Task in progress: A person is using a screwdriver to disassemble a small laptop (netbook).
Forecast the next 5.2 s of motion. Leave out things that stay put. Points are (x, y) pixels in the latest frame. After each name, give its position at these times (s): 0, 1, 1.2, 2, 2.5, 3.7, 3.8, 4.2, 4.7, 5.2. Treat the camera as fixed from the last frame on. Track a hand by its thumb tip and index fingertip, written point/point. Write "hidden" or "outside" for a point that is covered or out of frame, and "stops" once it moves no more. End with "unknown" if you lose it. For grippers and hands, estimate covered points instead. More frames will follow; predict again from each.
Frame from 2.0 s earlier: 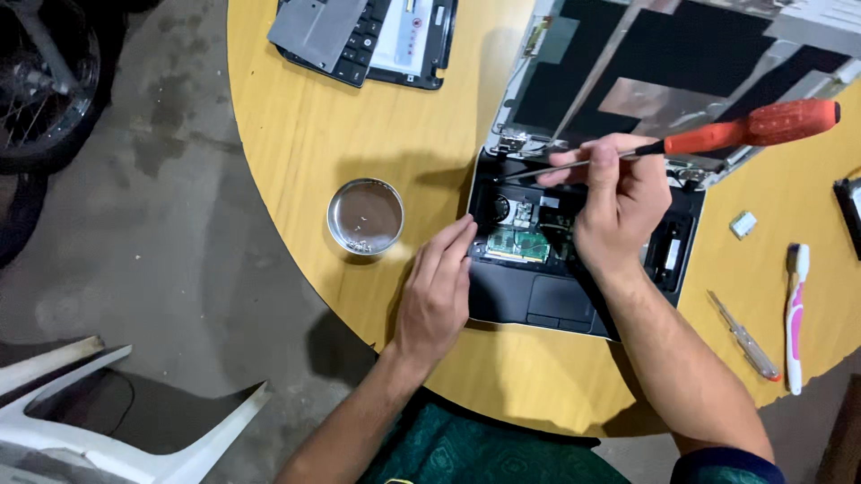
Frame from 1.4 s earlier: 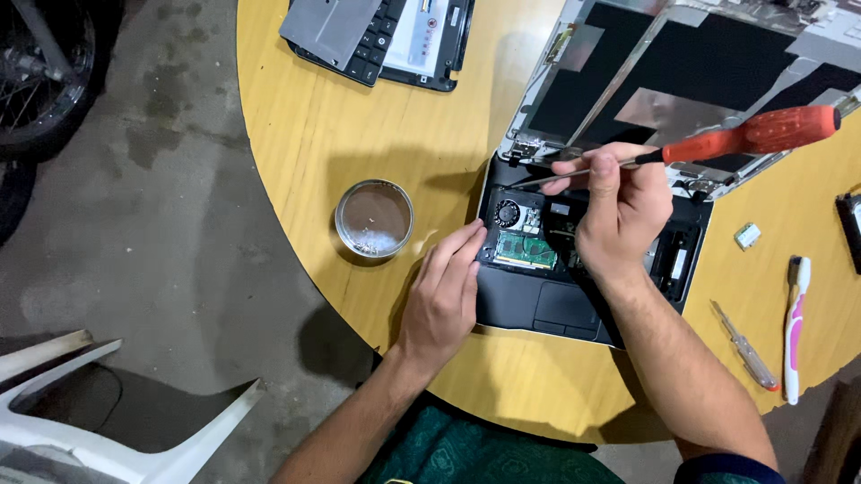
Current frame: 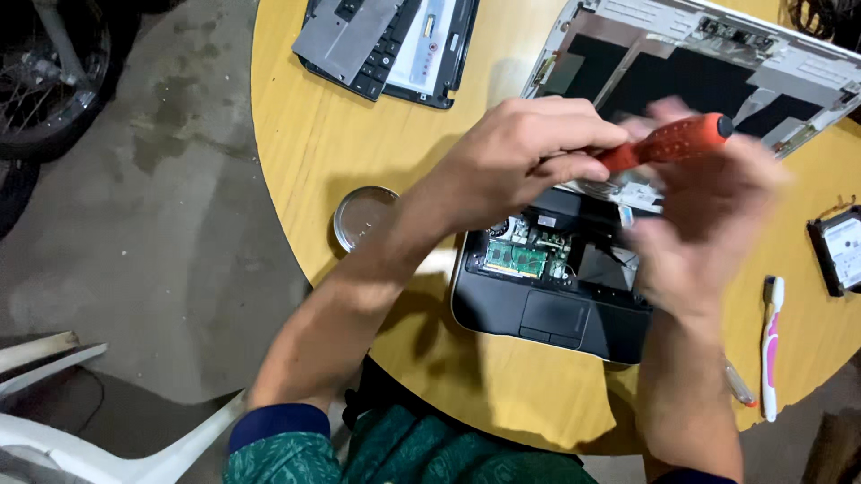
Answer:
long screwdriver with red handle: (622, 157) (601, 177) (576, 174) (544, 148) (540, 156) (544, 130) (549, 146) (556, 142) (719, 301) (691, 364)
left hand: (605, 168)/(631, 142) (581, 191)/(606, 172) (555, 183)/(580, 179) (527, 145)/(531, 199) (529, 139)/(512, 178) (528, 136)/(546, 163) (541, 130)/(528, 174) (534, 125)/(567, 145) (471, 347)/(489, 337) (538, 421)/(532, 357)
right hand: (630, 225)/(717, 143) (606, 178)/(674, 150) (623, 200)/(619, 131) (544, 145)/(582, 150) (576, 143)/(582, 134) (565, 107)/(572, 108) (549, 136)/(587, 123) (548, 153)/(600, 122) (796, 296)/(827, 282) (786, 357)/(792, 345)

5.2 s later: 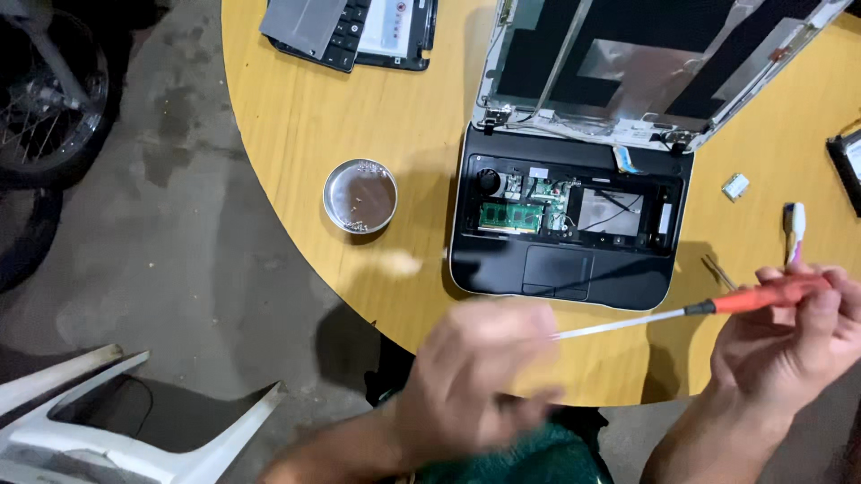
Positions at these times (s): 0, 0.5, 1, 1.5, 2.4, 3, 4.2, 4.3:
long screwdriver with red handle: (717, 305) (651, 271) (511, 180) (475, 176) (492, 184) (696, 232) (796, 292) (795, 293)
left hand: (548, 367)/(538, 306) (475, 299)/(474, 297) (362, 245)/(334, 233) (356, 228)/(347, 217) (353, 230)/(357, 225) (507, 268)/(500, 227) (600, 279)/(608, 271) (603, 280)/(609, 273)
right hand: (820, 286)/(827, 273) (613, 279)/(600, 262) (422, 194)/(410, 204) (398, 188)/(391, 199) (413, 192)/(404, 199) (610, 244)/(598, 237) (701, 285)/(690, 278) (700, 286)/(688, 278)

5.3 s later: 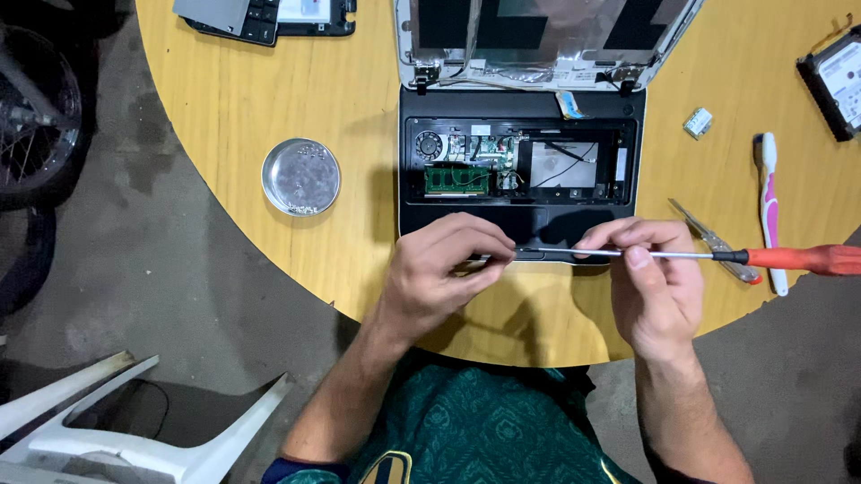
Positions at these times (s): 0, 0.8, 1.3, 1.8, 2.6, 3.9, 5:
long screwdriver with red handle: (740, 257) (752, 258) (735, 273) (734, 267) (717, 225) (756, 232) (755, 262)
tiny metal screw: (519, 250) (550, 235) (556, 259) (555, 268) (544, 254) (580, 260) (565, 271)
left hand: (511, 253)/(511, 255) (454, 238)/(450, 227) (516, 341)/(515, 322) (528, 335)/(510, 333) (459, 223)/(466, 220) (589, 270)/(582, 249) (566, 274)/(561, 214)
right hand: (634, 251)/(622, 245) (650, 243)/(645, 236) (652, 267)/(642, 261) (650, 263)/(637, 259) (641, 237)/(626, 233) (675, 250)/(659, 249) (668, 272)/(652, 269)

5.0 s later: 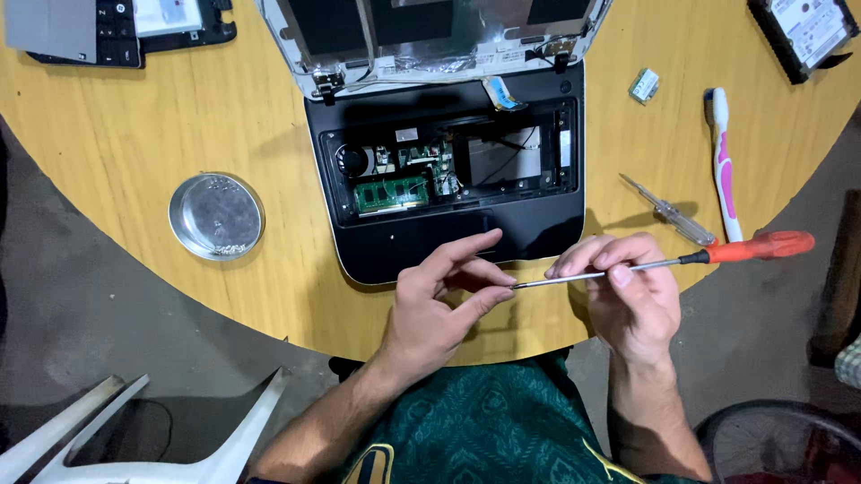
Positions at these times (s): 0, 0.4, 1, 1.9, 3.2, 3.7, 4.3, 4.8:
long screwdriver with red handle: (702, 257) (705, 266) (717, 271) (762, 191) (707, 190) (720, 186) (707, 202) (730, 222)
tiny metal screw: (513, 286) (513, 289) (519, 288) (565, 169) hidden hidden hidden hidden
left hand: (512, 293)/(499, 230) (511, 297)/(498, 236) (518, 293)/(516, 238) (519, 267)/(527, 259) (687, 220)/(701, 156) (688, 206)/(739, 156) (699, 222)/(727, 186) (563, 181)/(600, 175)
right hand: (617, 272)/(602, 268) (617, 277)/(602, 274) (612, 282)/(599, 279) (652, 171)/(637, 174) (592, 177)/(628, 172) (847, 215)/outside (818, 206)/(855, 188) (782, 193)/outside

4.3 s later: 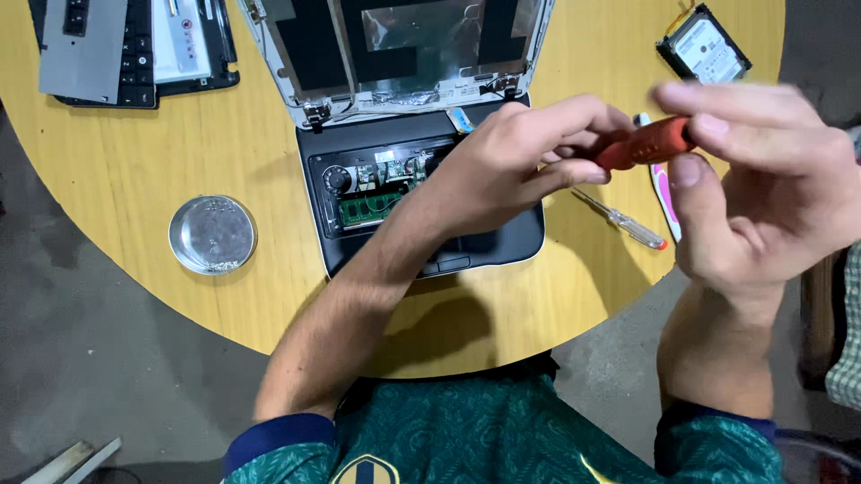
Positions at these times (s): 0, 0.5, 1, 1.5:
long screwdriver with red handle: (612, 157) (629, 169) (707, 211) (682, 224)
left hand: (609, 173)/(625, 145) (518, 178)/(544, 165) (495, 267)/(487, 236) (471, 267)/(472, 270)
right hand: (685, 148)/(704, 129) (664, 147)/(767, 137) (818, 201)/(793, 151) (775, 204)/(750, 164)

